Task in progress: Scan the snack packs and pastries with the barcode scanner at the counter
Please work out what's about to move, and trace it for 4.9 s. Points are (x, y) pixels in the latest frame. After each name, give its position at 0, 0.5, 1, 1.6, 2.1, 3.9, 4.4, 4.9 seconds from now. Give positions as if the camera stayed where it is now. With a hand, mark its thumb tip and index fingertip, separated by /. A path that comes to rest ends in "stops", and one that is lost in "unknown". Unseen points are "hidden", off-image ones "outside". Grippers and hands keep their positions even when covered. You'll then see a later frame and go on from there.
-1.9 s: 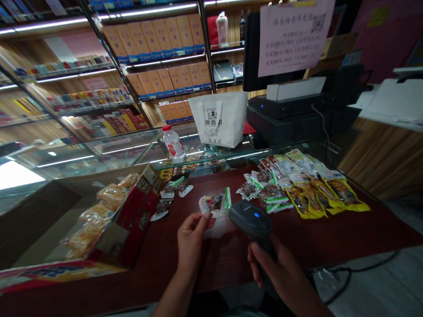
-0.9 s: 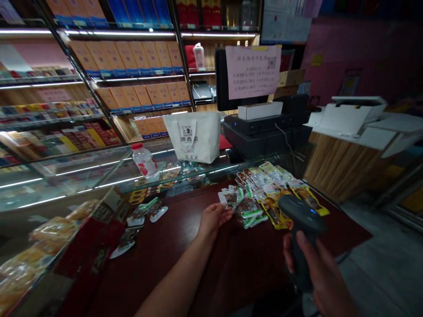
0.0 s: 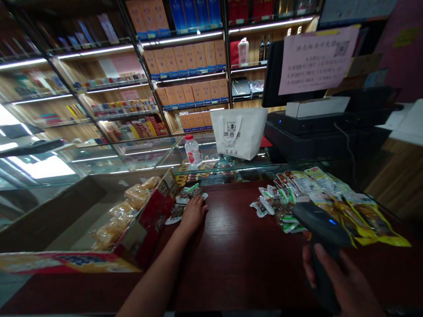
black handheld barcode scanner: (323, 234) (306, 231) (280, 242) (276, 242) (279, 243) hidden hidden (330, 238)
green-edged clear snack pack: (197, 192) (202, 193) (213, 208) (215, 207) (228, 212) (307, 243) stops
green-edged clear snack pack: (175, 214) (175, 214) (175, 214) (175, 214) (175, 214) (175, 214) (184, 214) (201, 224)
left hand: (205, 206)/(205, 198) (211, 199)/(208, 193) (213, 217)/(209, 205) (210, 215)/(209, 212) (221, 217)/(220, 216) (216, 221)/(216, 217) (180, 224)/(185, 224) (201, 231)/(193, 225)
right hand: (314, 243)/(309, 251) (297, 243)/(294, 250) (278, 258)/(272, 272) (274, 258)/(271, 272) (277, 260)/(272, 274) unknown

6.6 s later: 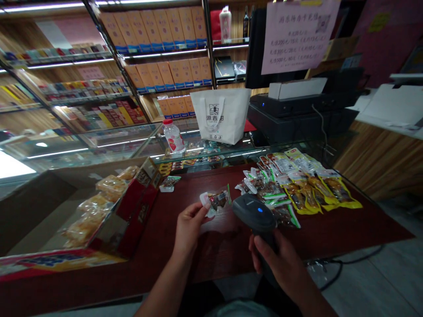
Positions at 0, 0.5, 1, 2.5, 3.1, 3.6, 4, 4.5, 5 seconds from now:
black handheld barcode scanner: (256, 220) (256, 220) (279, 212) (303, 207) (280, 209) (260, 200) (273, 200) (269, 209) (256, 218)
green-edged clear snack pack: (216, 201) (220, 197) (238, 191) hidden hidden hidden hidden hidden hidden
green-edged clear snack pack: (169, 183) (169, 183) (169, 183) (181, 186) (194, 200) (231, 220) (237, 213) (218, 194) (218, 191)
left hand: (212, 205)/(209, 204) (215, 203)/(213, 203) (233, 195)/(229, 196) (184, 193)/(183, 189) (197, 207)/(191, 205) (230, 232)/(226, 226) (229, 222)/(227, 218) (211, 202)/(209, 201) (210, 197)/(209, 196)
right hand: (255, 235)/(252, 246) (254, 235)/(254, 246) (277, 223)/(274, 237) (297, 219)/(292, 227) (273, 219)/(271, 228) (246, 215)/(252, 209) (253, 212)/(261, 209) (263, 221)/(259, 229) (254, 232)/(252, 242)

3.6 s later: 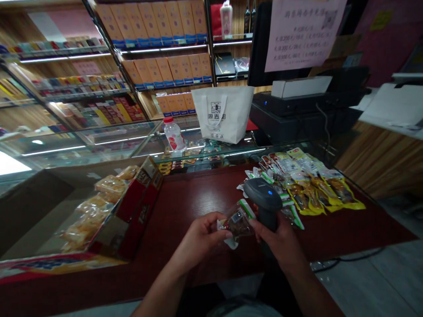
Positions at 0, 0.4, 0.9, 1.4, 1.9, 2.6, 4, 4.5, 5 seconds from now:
black handheld barcode scanner: (264, 202) (278, 202) (274, 211) (261, 220) (274, 217) (344, 218) hidden (262, 198) (250, 195)
green-edged clear snack pack: (237, 223) (243, 215) (223, 196) (224, 193) (239, 190) (274, 173) hidden hidden hidden
golden pastry in clear wrapper: hidden hidden hidden hidden hidden hidden (110, 189) (198, 199) (224, 215)
left hand: (235, 235)/(230, 229) (234, 225)/(231, 220) (215, 203)/(212, 202) (213, 199)/(211, 197) (226, 196)/(222, 195) (262, 173)/(259, 172) (107, 196)/(112, 184) (196, 212)/(191, 189) (218, 228)/(216, 196)
right hand: (251, 218)/(256, 210) (258, 214)/(265, 210) (270, 224)/(264, 232) (260, 236)/(257, 245) (273, 230)/(269, 243) (341, 224)/(323, 220) unknown

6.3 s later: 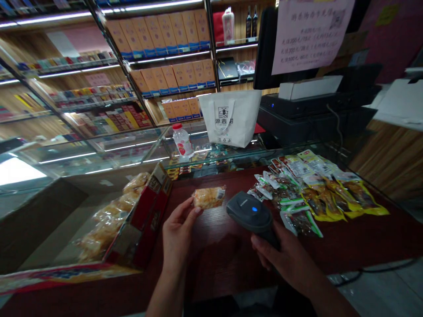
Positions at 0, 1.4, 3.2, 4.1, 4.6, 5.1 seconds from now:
black handheld barcode scanner: (252, 218) (320, 201) (289, 215) (280, 208) (285, 214) (282, 220)
golden pastry in clear wrapper: (209, 197) (254, 164) (261, 168) stops
golden pastry in clear wrapper: hidden hidden hidden (241, 225) (257, 234) (241, 225)
left hand: (200, 208)/(193, 198) (248, 165)/(248, 168) unknown
right hand: (250, 235)/(251, 238) (313, 211)/(304, 223) (288, 230)/(281, 242) (268, 223)/(269, 217) (270, 233)/(274, 223) (276, 235)/(273, 232)

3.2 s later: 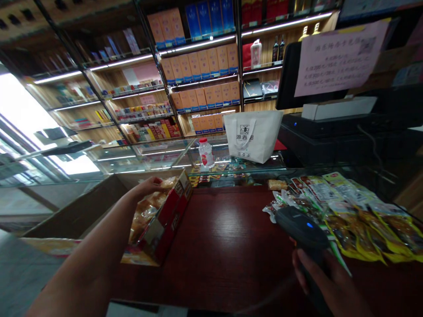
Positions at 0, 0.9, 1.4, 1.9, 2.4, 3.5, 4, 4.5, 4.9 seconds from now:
black handheld barcode scanner: (305, 236) (296, 228) (302, 235) (298, 241) (292, 269) (320, 258) (334, 263) (334, 269) (313, 263)
golden pastry in clear wrapper: hidden (253, 236) (269, 250) (254, 238) (247, 234) (257, 198) (281, 178) stops
right hand: (301, 250)/(295, 264) (281, 241)/(284, 236) (283, 251)/(290, 243) (289, 255)/(287, 253) (292, 292)/(296, 305) (317, 273)/(316, 283) (333, 280)/(331, 296) (332, 286)/(332, 302) (312, 278)/(311, 294)

